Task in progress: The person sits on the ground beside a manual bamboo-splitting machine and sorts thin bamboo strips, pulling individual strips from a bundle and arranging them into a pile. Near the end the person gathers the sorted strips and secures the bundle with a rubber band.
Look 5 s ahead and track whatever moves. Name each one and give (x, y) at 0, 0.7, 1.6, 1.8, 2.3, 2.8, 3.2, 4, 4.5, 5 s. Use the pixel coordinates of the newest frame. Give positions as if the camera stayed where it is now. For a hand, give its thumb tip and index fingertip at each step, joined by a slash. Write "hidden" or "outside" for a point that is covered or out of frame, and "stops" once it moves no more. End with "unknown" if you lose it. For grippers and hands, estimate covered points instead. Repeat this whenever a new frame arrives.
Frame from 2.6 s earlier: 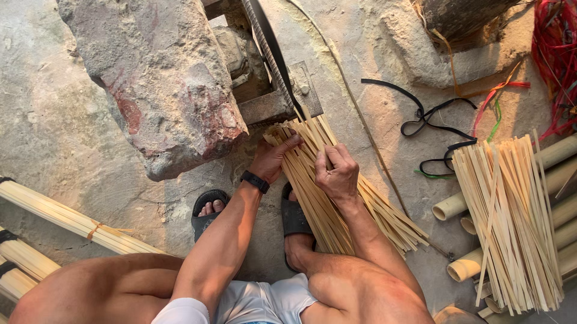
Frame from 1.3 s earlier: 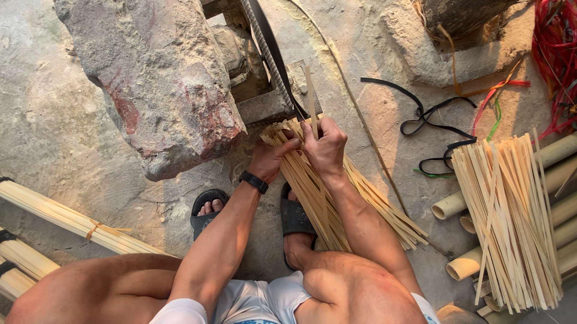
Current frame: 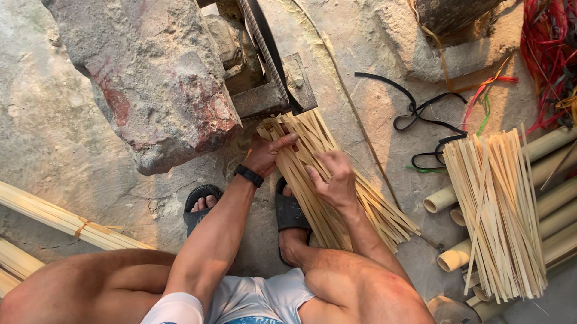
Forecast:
right hand: (312, 168)/(317, 156) (320, 152)/(322, 142) (317, 162)/(321, 151) (313, 143)/(312, 137) (315, 159)/(318, 150) (319, 148)/(318, 143) (302, 126)/(302, 125) (312, 143)/(311, 144) (303, 128)/(303, 123) (313, 153)/(311, 150)

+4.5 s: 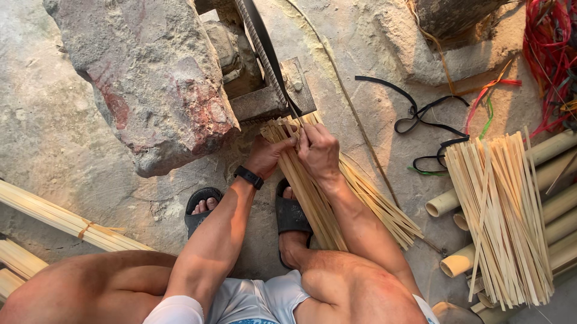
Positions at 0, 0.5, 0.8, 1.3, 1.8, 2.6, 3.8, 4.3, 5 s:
right hand: (302, 130)/(302, 126) (312, 156)/(310, 152) (301, 131)/(300, 124) (316, 149)/(314, 143) (317, 162)/(321, 154) (314, 163)/(314, 156) (306, 134)/(305, 132) (311, 140)/(310, 134) (310, 145)/(309, 141)

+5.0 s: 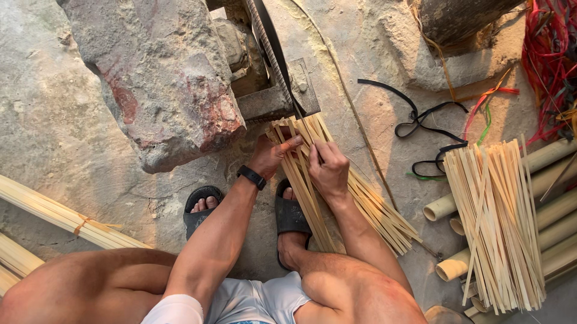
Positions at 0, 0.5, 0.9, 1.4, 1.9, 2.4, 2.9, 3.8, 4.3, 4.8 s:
left hand: (300, 141)/(299, 137) (300, 137)/(301, 135) (297, 142)/(297, 136) (299, 142)/(299, 130) (301, 143)/(298, 142) (294, 160)/(299, 151) (298, 141)/(296, 131) (292, 139)/(298, 133) (301, 138)/(303, 133) (296, 139)/(296, 135)
right hand: (313, 146)/(313, 141) (317, 164)/(322, 152) (305, 130)/(305, 133) (314, 152)/(313, 148) (320, 160)/(325, 151) (306, 132)/(305, 128) (319, 150)/(318, 147) (308, 133)/(307, 132) (315, 158)/(312, 153) (317, 144)/(315, 145)

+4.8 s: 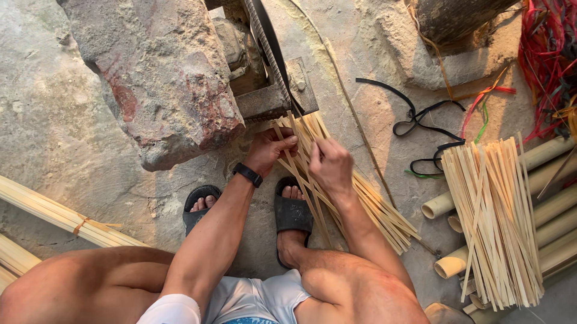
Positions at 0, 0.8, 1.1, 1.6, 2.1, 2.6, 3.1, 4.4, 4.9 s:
bundle of bamboo strips: (304, 182) (312, 177) (308, 177) (315, 167) hidden hidden hidden hidden hidden
bundle of bamboo strips: (359, 190) (359, 190) (359, 190) (359, 190) (359, 190) (371, 186) (386, 212) outside outside
left hand: (294, 138)/(294, 134) (297, 140)/(296, 137) (298, 138)/(299, 133) (297, 135)/(303, 133) (291, 134)/(288, 130) (366, 199)/(390, 170) (363, 209)/(372, 199) (450, 215)/(496, 176) (417, 198)/(462, 181)
right hand: (315, 143)/(314, 144) (319, 156)/(323, 146) (311, 145)/(311, 141) (315, 164)/(319, 152) (304, 134)/(305, 127) (338, 218)/(329, 219) (393, 226)/(375, 216) (509, 221)/(514, 202) (418, 199)/(466, 180)

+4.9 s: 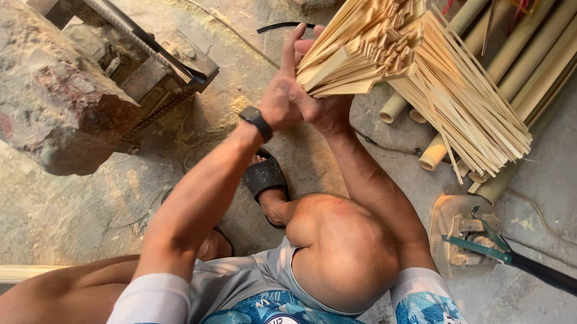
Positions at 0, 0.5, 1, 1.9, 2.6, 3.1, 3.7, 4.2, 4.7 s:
bundle of bamboo strips: (356, 52) (261, 139) (240, 148) (234, 142) (238, 142) (233, 141) (235, 141) (232, 142) (238, 142)
thin bamboo strip: hidden hidden hidden (202, 83) (229, 103) (206, 86) hidden hidden hidden
left hand: (324, 94)/(322, 46) (244, 113)/(243, 92) (217, 116)/(225, 113) (211, 107)/(213, 102) (213, 106)/(220, 104) (214, 108)/(212, 102) (213, 110)/(212, 101) (213, 109)/(209, 103) (215, 109)/(220, 104)
right hand: (287, 81)/(312, 39) (262, 160)/(259, 140) (246, 130)/(246, 127) (208, 88)/(212, 91) (235, 110)/(236, 108) (214, 92)/(215, 92) (235, 122)/(234, 120) (218, 95)/(222, 97) (230, 118)/(229, 115)

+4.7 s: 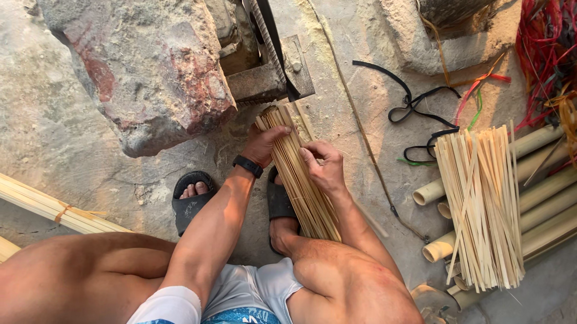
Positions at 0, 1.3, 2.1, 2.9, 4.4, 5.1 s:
thin bamboo strip: hidden (302, 115) (327, 139) hidden hidden hidden
left hand: (289, 128)/(293, 124) (289, 128)/(287, 118) (278, 135)/(280, 121) (286, 126)/(283, 117) (287, 125)/(285, 117) (290, 127)/(290, 120)
right hand: (302, 149)/(303, 145) (307, 127)/(308, 123) (326, 151)/(324, 148) (310, 129)/(312, 126) (310, 133)/(310, 133) (306, 142)/(305, 139)

